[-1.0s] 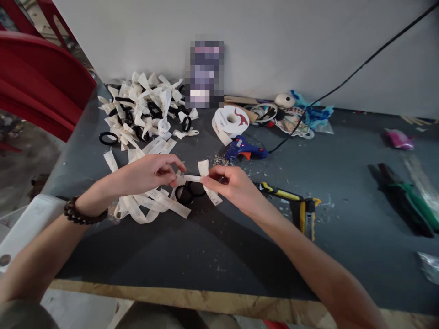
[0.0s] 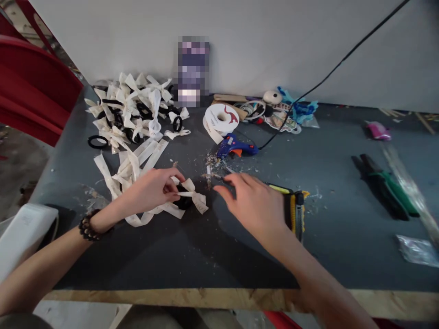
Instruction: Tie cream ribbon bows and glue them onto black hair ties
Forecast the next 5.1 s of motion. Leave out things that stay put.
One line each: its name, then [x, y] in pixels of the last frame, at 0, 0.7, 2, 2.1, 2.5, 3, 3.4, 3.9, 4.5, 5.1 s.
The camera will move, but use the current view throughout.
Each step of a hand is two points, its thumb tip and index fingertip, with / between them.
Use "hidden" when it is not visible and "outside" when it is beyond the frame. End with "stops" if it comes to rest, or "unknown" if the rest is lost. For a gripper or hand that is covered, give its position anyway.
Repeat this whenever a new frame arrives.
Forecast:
cream ribbon bow on black hair tie: [193, 196] [208, 207] [196, 206] [196, 206] [197, 206] [197, 207] [196, 207] [198, 206] [192, 205] [192, 205]
yellow and black snips: [280, 190] [256, 192] [189, 250] [189, 247] [193, 247] [194, 246] [192, 243] [193, 244] [217, 245] [266, 217]
left hand: [182, 197]/[186, 184] [193, 208]/[196, 212] [174, 202]/[177, 199] [173, 200]/[177, 197] [176, 197]/[175, 193] [177, 198]/[175, 192] [178, 196]/[175, 192] [176, 198]/[177, 194] [172, 192]/[172, 188] unknown
right hand: [219, 184]/[224, 183] [250, 200]/[264, 181] [193, 251]/[176, 253] [192, 250]/[177, 251] [193, 251]/[179, 248] [192, 250]/[180, 253] [194, 246]/[179, 254] [195, 245]/[179, 251] [238, 238]/[192, 243] [255, 218]/[275, 204]

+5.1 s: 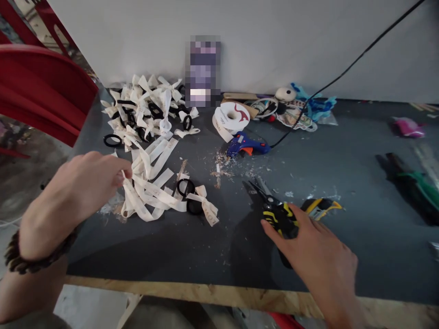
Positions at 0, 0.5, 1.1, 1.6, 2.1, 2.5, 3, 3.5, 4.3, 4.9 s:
cream ribbon bow on black hair tie: [202, 202] [202, 202] [213, 190] [202, 168] [140, 67] stops
yellow and black snips: [279, 214] [266, 212] stops
cream ribbon strip: [167, 199] [167, 199] [167, 199] [167, 199] [170, 204] [171, 192] [180, 164] [186, 165] [163, 168] [179, 165]
right hand: [267, 216]/[288, 203] [214, 212]/[219, 201] [220, 194]/[220, 192] [209, 162]/[206, 163] [189, 179]/[191, 178] [177, 189]/[184, 183] [211, 164]/[215, 174] [226, 181]/[218, 172] [202, 161]/[194, 164] [189, 175]/[190, 175]

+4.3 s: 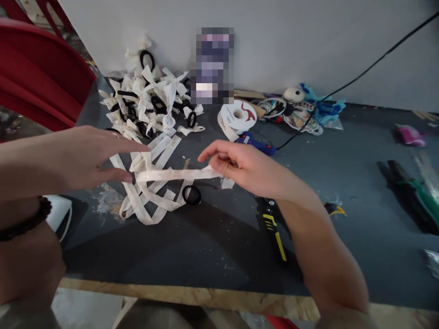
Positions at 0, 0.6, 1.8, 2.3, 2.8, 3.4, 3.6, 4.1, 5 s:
cream ribbon strip: [182, 174] [203, 172] [216, 185] [227, 218] [226, 199] [206, 184] [204, 182] [200, 177] [220, 190]
left hand: [134, 167]/[147, 149] [189, 171]/[183, 179] [193, 173]/[199, 175] [209, 296]/[229, 287] [194, 210]/[212, 202] [168, 181]/[163, 188] [164, 178]/[153, 185] [153, 174]/[148, 182] [193, 187]/[189, 197]
right hand: [210, 161]/[200, 165] [195, 176]/[195, 176] [219, 186]/[219, 193] [231, 202]/[231, 222] [227, 198]/[226, 206] [219, 191]/[224, 197] [221, 189]/[227, 197] [223, 179]/[227, 186] [237, 191]/[247, 198]

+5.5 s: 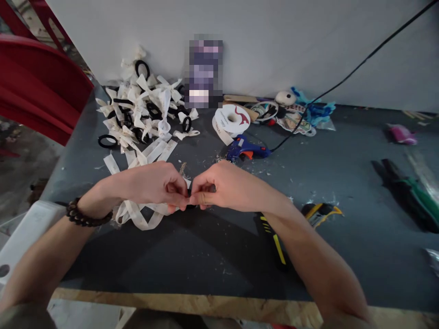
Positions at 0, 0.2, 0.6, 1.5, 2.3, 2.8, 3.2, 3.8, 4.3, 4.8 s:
cream ribbon strip: [189, 199] [190, 199] [191, 188] [193, 184] [185, 197] [196, 194] [200, 191] [197, 160] [197, 178] [198, 181]
left hand: [191, 204]/[180, 212] [184, 201]/[177, 212] [169, 192]/[162, 199] [159, 186]/[154, 194] [144, 207]/[127, 209] [176, 205]/[166, 207] [179, 196]/[175, 199] [177, 165]/[175, 158] [182, 166]/[171, 163] [193, 173]/[199, 140]
right hand: [189, 202]/[194, 207] [195, 203]/[201, 208] [218, 192]/[219, 194] [226, 183]/[230, 190] [207, 195]/[209, 201] [226, 210]/[220, 208] [239, 210]/[233, 209] [217, 145]/[224, 154] [206, 154]/[220, 164] [201, 163]/[224, 165]

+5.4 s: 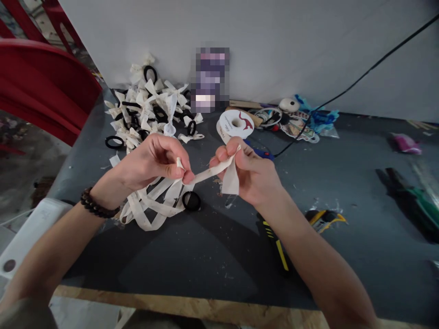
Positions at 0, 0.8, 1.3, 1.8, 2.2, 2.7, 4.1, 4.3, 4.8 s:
cream ribbon strip: [207, 173] [203, 177] [196, 173] [196, 171] [198, 169] [200, 165] [195, 171] stops
left hand: [190, 178]/[185, 172] [206, 170]/[199, 167] [204, 183]/[201, 169] [201, 176]/[194, 173] [203, 171]/[195, 171] [204, 167]/[196, 167] [199, 164]/[193, 170] [197, 166]/[191, 170] [197, 161]/[190, 163]
right hand: [234, 152]/[230, 157] [204, 162]/[208, 159] [192, 172]/[206, 159] [188, 173]/[197, 169] [195, 163]/[199, 166] [204, 151]/[209, 160] [197, 166]/[197, 175] [195, 167]/[199, 180] [192, 173]/[193, 169]

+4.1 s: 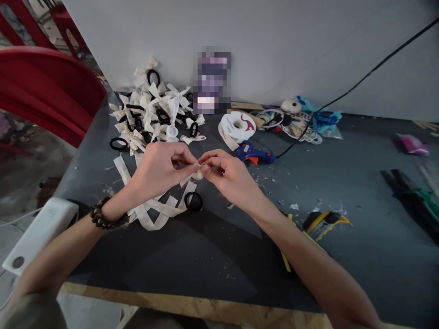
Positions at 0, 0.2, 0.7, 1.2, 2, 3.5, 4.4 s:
cream ribbon strip: [198, 172] [197, 172] [198, 170] [194, 166] [201, 150] [204, 164] [198, 154]
left hand: [202, 166]/[196, 171] [199, 168]/[193, 172] [199, 162]/[193, 165] [199, 160]/[195, 157] [202, 154]/[198, 158] [210, 168]/[206, 168] [210, 162]/[200, 161]
right hand: [200, 167]/[200, 176] [197, 168]/[201, 181] [194, 174]/[195, 170] [201, 166]/[196, 171] [208, 155]/[206, 158] [213, 152]/[214, 160] [202, 167]/[206, 142]

